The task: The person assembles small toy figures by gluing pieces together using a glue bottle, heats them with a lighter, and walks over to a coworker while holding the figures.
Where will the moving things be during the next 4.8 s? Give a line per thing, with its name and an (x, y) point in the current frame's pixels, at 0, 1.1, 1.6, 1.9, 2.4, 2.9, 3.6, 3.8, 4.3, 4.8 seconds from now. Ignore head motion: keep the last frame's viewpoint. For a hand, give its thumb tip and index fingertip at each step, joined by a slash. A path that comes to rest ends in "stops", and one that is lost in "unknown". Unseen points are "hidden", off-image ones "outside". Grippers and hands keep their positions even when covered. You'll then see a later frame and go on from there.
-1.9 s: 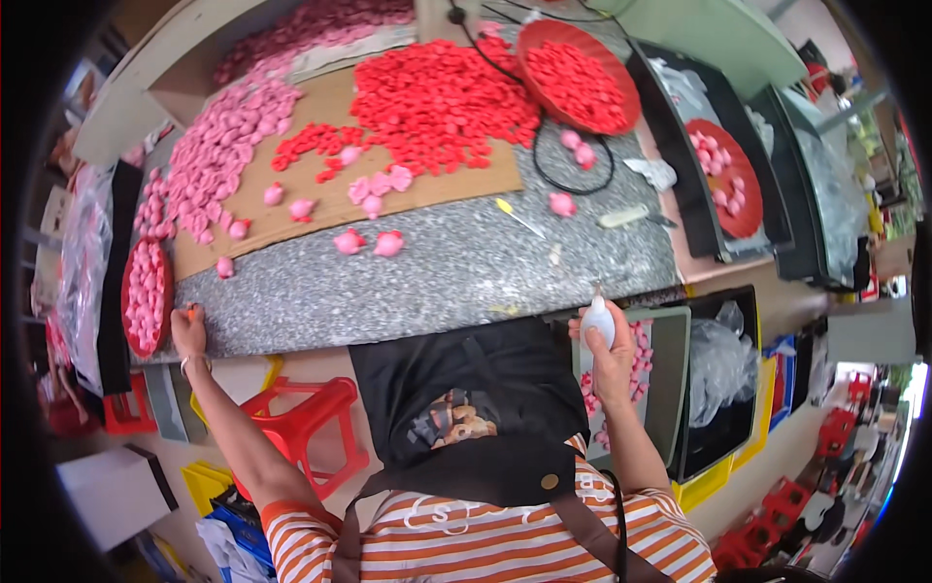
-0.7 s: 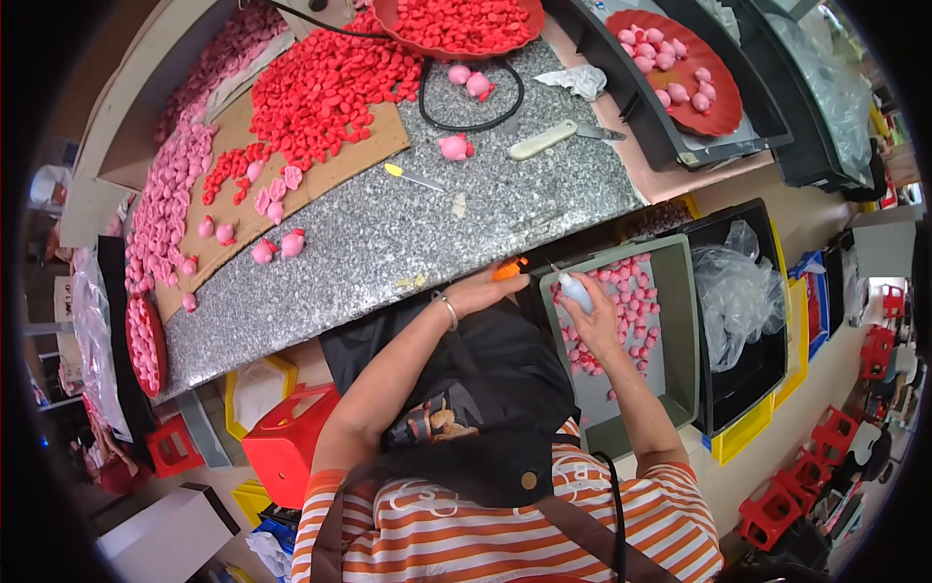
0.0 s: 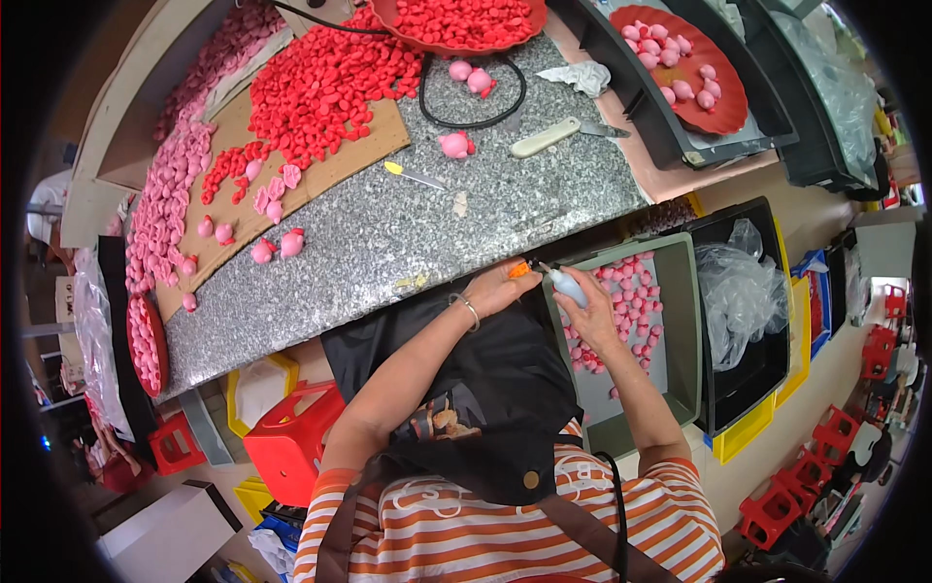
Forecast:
translucent white glue bottle: (568, 287) (568, 285) (629, 289) (579, 263) (610, 243) (607, 195) (621, 204) (602, 199) (598, 221) (382, 247)
orange lighter: (517, 271) (515, 264) (280, 343) (204, 347) (194, 347) stops
crumpled white tissue: (577, 77) (577, 77) (577, 77) (577, 77) (577, 77) (575, 118) (569, 78) (592, 130) (593, 88) (593, 88)
left hand: (535, 277)/(535, 279) (541, 271)/(526, 258) (291, 350)/(275, 337) (207, 344)/(198, 340) (533, 123)/(546, 110) (567, 120)/(571, 106) (559, 71)/(553, 55) (583, 122)/(580, 102) (545, 187)/(542, 163) (320, 253)/(305, 228)
right hand: (560, 295)/(565, 269) (561, 294)/(565, 270) (617, 293)/(619, 275) (573, 271)/(575, 245) (603, 239)/(607, 214) (604, 191)/(606, 163) (615, 196)/(613, 173) (598, 192)/(594, 170) (589, 223)/(592, 186) (375, 252)/(373, 223)

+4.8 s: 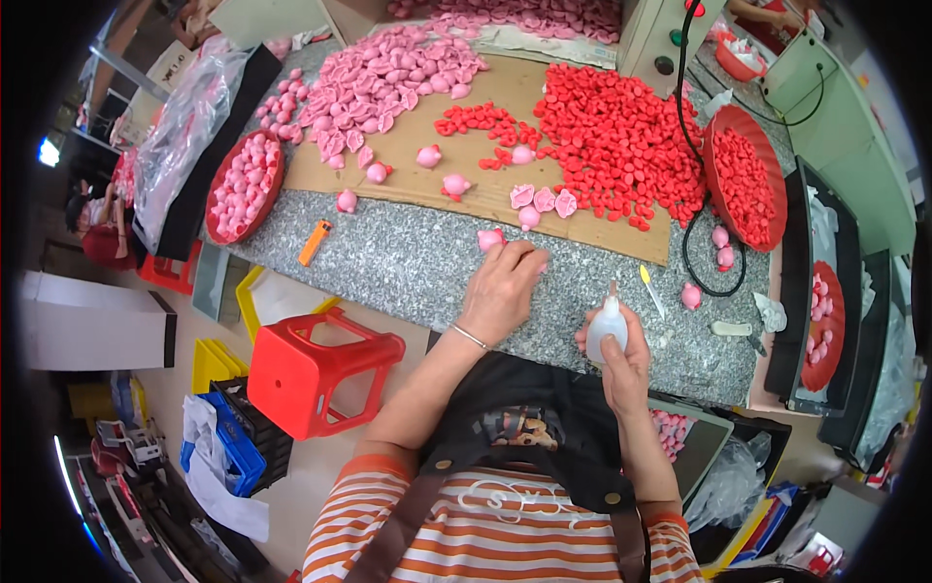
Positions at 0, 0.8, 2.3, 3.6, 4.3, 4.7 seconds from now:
translucent white glue bottle: (607, 332) (612, 318) (751, 297) (677, 325) (763, 292) (772, 292)
pink and red toy figure: (540, 267) (537, 274) hidden (579, 278) (587, 293) (580, 294)
left hand: (536, 283)/(544, 255) (540, 296)/(544, 255) (411, 544)/outside (577, 297)/(582, 263) (588, 313)/(593, 286) (583, 310)/(586, 287)
right hand: (606, 336)/(606, 304) (607, 327)/(609, 286) (742, 294)/(761, 286) (674, 326)/(691, 300) (753, 286)/(766, 272) (764, 289)/(776, 276)

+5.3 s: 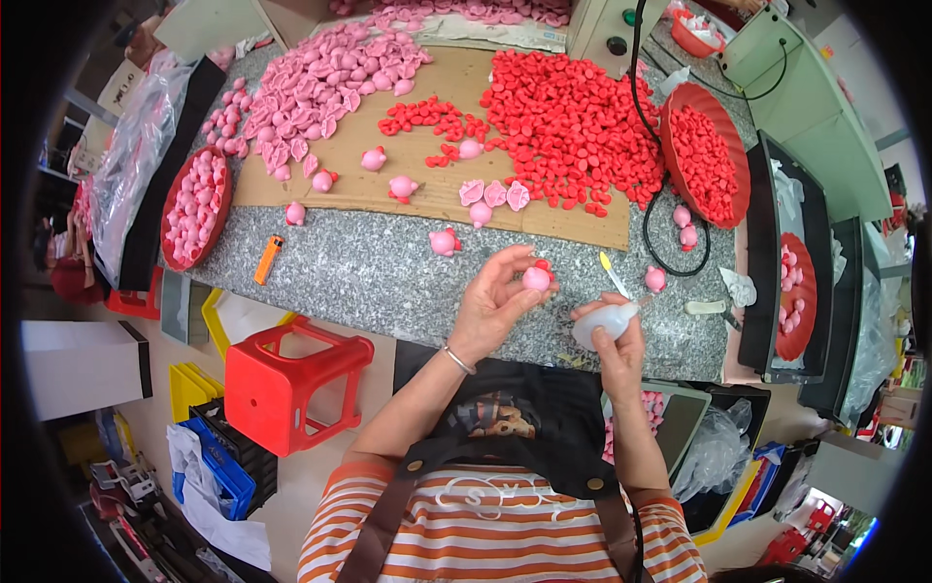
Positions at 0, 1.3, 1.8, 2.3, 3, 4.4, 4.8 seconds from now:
translucent white glue bottle: (604, 324) (578, 318) (573, 320) (567, 323) (602, 324) (592, 362) (590, 358)
pink and red toy figure: (537, 277) (528, 277) (534, 277) (529, 281) (526, 285) (514, 309) (513, 302)
left hand: (537, 294)/(532, 254) (524, 290)/(529, 252) (534, 291)/(537, 251) (531, 302)/(533, 257) (531, 304)/(529, 268) (522, 326)/(516, 292) (523, 319)/(517, 283)
right hand: (594, 329)/(602, 296) (567, 326)/(571, 287) (563, 329)/(568, 290) (555, 331)/(560, 295) (585, 336)/(602, 294) (563, 368)/(594, 344) (564, 364)/(594, 340)

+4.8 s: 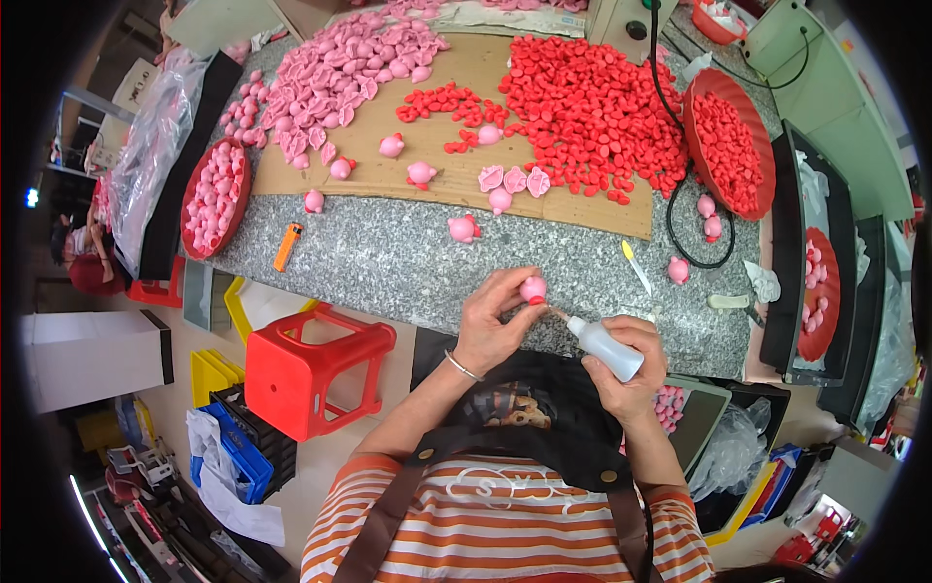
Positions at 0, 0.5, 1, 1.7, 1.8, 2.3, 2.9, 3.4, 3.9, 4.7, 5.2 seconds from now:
translucent white glue bottle: (609, 350) (609, 347) (604, 343) (689, 350) (711, 363) (730, 385) (725, 358) (720, 376) (643, 330) (631, 316) (642, 323)
crumpled white tissue: (763, 281) (763, 281) (763, 281) (763, 281) (763, 281) (759, 276) (755, 261) (752, 273) stops
pink and red toy figure: (533, 290) (535, 288) (531, 282) (548, 266) (569, 273) (569, 273) (569, 273) (569, 273) (562, 262) (531, 268) (541, 271)
left hand: (543, 307)/(538, 271) (542, 307)/(539, 270) (540, 296)/(531, 267) (543, 277)/(548, 251) (579, 275)/(587, 250) (752, 278)/(761, 269) (758, 275)/(762, 253) (697, 346)/(715, 335) (555, 280)/(562, 244) (541, 291)/(536, 252) (553, 288)/(544, 259)
right hand: (582, 355)/(614, 331) (582, 353)/(613, 331) (578, 348)/(607, 328) (679, 355)/(695, 341) (701, 364)/(716, 349) (731, 387)/(742, 371) (726, 357)/(731, 339) (727, 379)/(730, 356) (650, 335)/(644, 304) (604, 324)/(638, 302) (620, 331)/(650, 310)

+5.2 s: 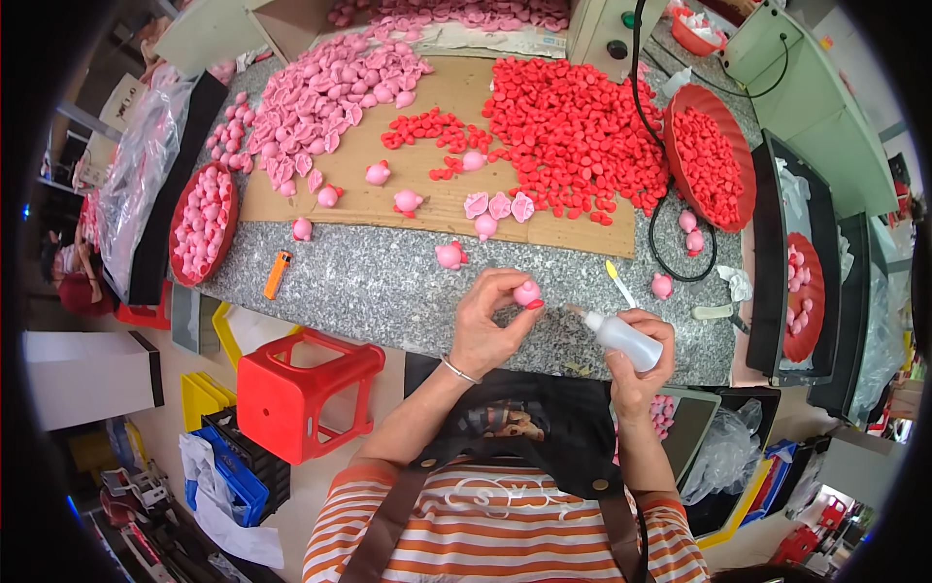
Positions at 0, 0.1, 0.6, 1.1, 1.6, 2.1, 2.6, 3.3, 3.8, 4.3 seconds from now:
translucent white glue bottle: (628, 341) (628, 343) (612, 352) (602, 353) (597, 355) (598, 354) (692, 366) (719, 371) (714, 366) (707, 371)
crumpled white tissue: (735, 283) (735, 283) (735, 283) (735, 283) (735, 283) (735, 283) (735, 283) (729, 303) (729, 278) (738, 270)
pink and red toy figure: (527, 294) (528, 294) (533, 298) (530, 297) (533, 300) (529, 301) (533, 280) (572, 293) stops
left hand: (540, 310)/(530, 283) (541, 310)/(530, 281) (541, 311)/(532, 285) (539, 310)/(530, 280) (539, 315)/(530, 288) (539, 314)/(529, 288) (531, 295)/(534, 267) (727, 296)/(734, 286) (726, 276)/(732, 259) (743, 268)/(744, 252)
right hand: (607, 350)/(634, 328) (607, 349)/(635, 330) (588, 359)/(617, 335) (579, 362)/(608, 340) (574, 362)/(603, 339) (576, 360)/(606, 339) (682, 371)/(699, 362) (717, 370)/(728, 352) (717, 363)/(717, 342) (711, 369)/(711, 350)

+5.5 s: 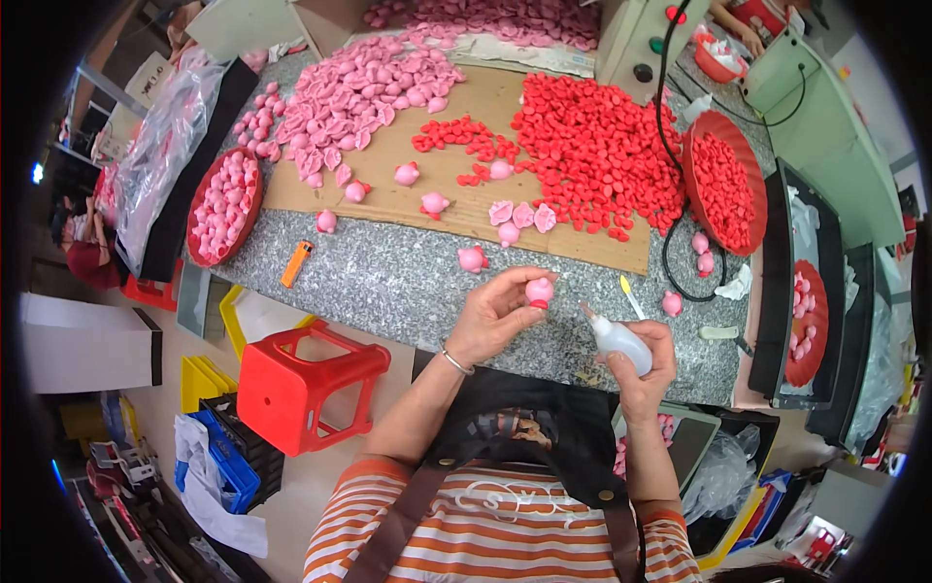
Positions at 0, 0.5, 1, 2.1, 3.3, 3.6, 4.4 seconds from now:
translucent white glue bottle: (622, 345) (619, 355) (618, 353) (631, 357) (627, 362) (627, 355) (723, 397)
pink and red toy figure: (539, 291) (529, 291) (536, 284) (552, 290) (556, 294) (551, 289) (571, 297)
left hand: (541, 315)/(542, 271) (537, 309)/(528, 278) (542, 303)/(537, 267) (553, 306)/(548, 271) (559, 310)/(557, 277) (561, 305)/(554, 273) (726, 289)/(749, 289)
right hand: (607, 353)/(626, 326) (588, 361)/(623, 337) (590, 359)/(622, 338) (600, 362)/(639, 339) (596, 363)/(633, 343) (597, 359)/(633, 337) (721, 396)/(734, 383)

